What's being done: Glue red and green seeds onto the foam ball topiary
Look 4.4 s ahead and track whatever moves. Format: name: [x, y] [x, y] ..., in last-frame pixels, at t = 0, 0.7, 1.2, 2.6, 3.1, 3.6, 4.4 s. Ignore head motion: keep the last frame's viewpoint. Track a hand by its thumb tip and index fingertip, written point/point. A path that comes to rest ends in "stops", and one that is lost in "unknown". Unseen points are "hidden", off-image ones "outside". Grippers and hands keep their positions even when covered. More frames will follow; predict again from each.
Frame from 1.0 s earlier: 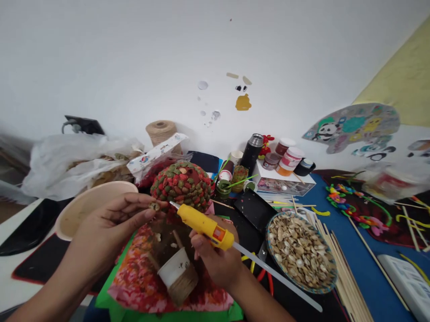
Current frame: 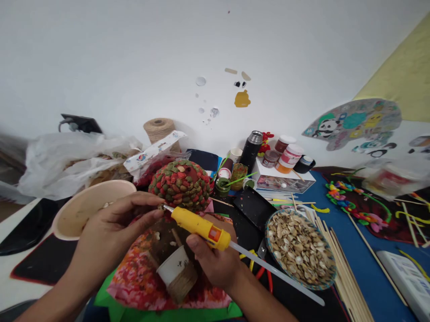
yellow hot glue gun: [200, 228] [200, 229] [201, 228] [200, 227] [193, 227] [213, 222] [225, 212]
small green seed shell: [161, 207] [162, 207] [162, 207] [159, 206] [151, 200] hidden hidden
left hand: [167, 209]/[161, 204] [167, 210]/[162, 205] [166, 209]/[162, 205] [164, 206]/[161, 204] [146, 200]/[147, 194] unknown
right hand: [187, 233]/[192, 251] [189, 234]/[190, 247] [186, 233]/[187, 244] [187, 230]/[191, 244] [179, 232]/[185, 242] [201, 225]/[200, 246] [214, 214]/[205, 241]

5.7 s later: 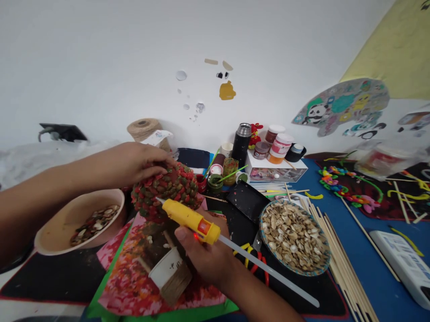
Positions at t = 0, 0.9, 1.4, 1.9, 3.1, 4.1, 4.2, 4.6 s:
yellow hot glue gun: [191, 221] [181, 230] [177, 235] [177, 236] [179, 237] [167, 250] [167, 253] [168, 255]
left hand: [161, 166]/[170, 170] [159, 168]/[164, 171] [160, 168]/[167, 171] [165, 167]/[169, 173] [115, 184]/[112, 187] [170, 160]/[167, 164] [169, 158]/[166, 161] [167, 155]/[166, 159]
right hand: [174, 226]/[183, 243] [164, 241]/[176, 246] [157, 247]/[175, 248] [154, 251]/[176, 246] [162, 251]/[176, 249] [145, 267]/[169, 251] [143, 269]/[168, 253] [144, 275]/[170, 255]

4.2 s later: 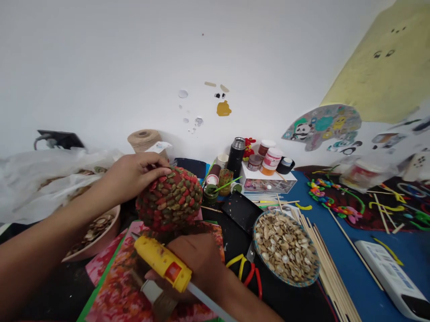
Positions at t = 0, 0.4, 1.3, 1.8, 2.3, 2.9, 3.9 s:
yellow hot glue gun: [163, 262] [163, 265] [154, 282] [150, 285] [148, 288] [146, 286] [146, 285]
red and green seed ball topiary: [169, 201] [171, 201] [163, 208] [161, 211] [163, 210] [160, 211] [163, 204]
left hand: [169, 168]/[166, 171] [167, 166]/[165, 169] [175, 172]/[170, 179] [174, 174]/[168, 180] [172, 179]/[174, 182] [173, 175]/[178, 177] [170, 169]/[178, 168]
right hand: [138, 279]/[164, 262] [139, 285]/[165, 265] [150, 278]/[160, 271] [148, 278]/[159, 273] [149, 276]/[158, 274] [145, 278]/[157, 272] [147, 279]/[157, 273]

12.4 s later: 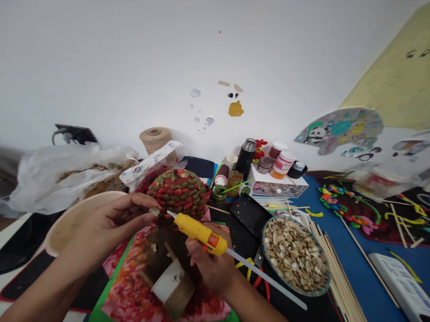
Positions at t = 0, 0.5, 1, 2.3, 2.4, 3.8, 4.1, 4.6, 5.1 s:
small green seed shell: [155, 211] [160, 213] [182, 233] [161, 222] [161, 219] stops
left hand: [163, 213]/[161, 208] [165, 215]/[163, 210] [187, 237]/[179, 231] [165, 225]/[161, 213] [165, 223]/[160, 210] [170, 225]/[160, 216] stops
right hand: [188, 239]/[190, 254] [186, 243]/[193, 264] unknown

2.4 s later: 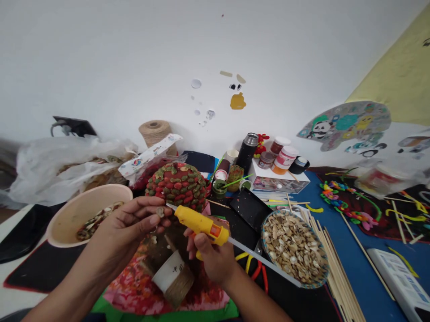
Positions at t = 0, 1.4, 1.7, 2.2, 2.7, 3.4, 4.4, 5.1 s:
small green seed shell: [161, 212] [161, 212] [162, 212] [161, 212] [161, 211] [157, 210] [136, 161] hidden
left hand: [164, 216]/[160, 204] [169, 218]/[160, 209] [169, 218]/[159, 210] [167, 217]/[158, 210] [167, 215]/[158, 208] [165, 214]/[155, 207] [136, 160]/[126, 152] [165, 170]/[172, 174]
right hand: [194, 234]/[184, 244] [190, 237]/[194, 257] [191, 236]/[195, 256] [191, 234]/[196, 257] [189, 236]/[184, 253] [186, 234]/[183, 251] [192, 233]/[189, 250] [189, 230]/[196, 252]

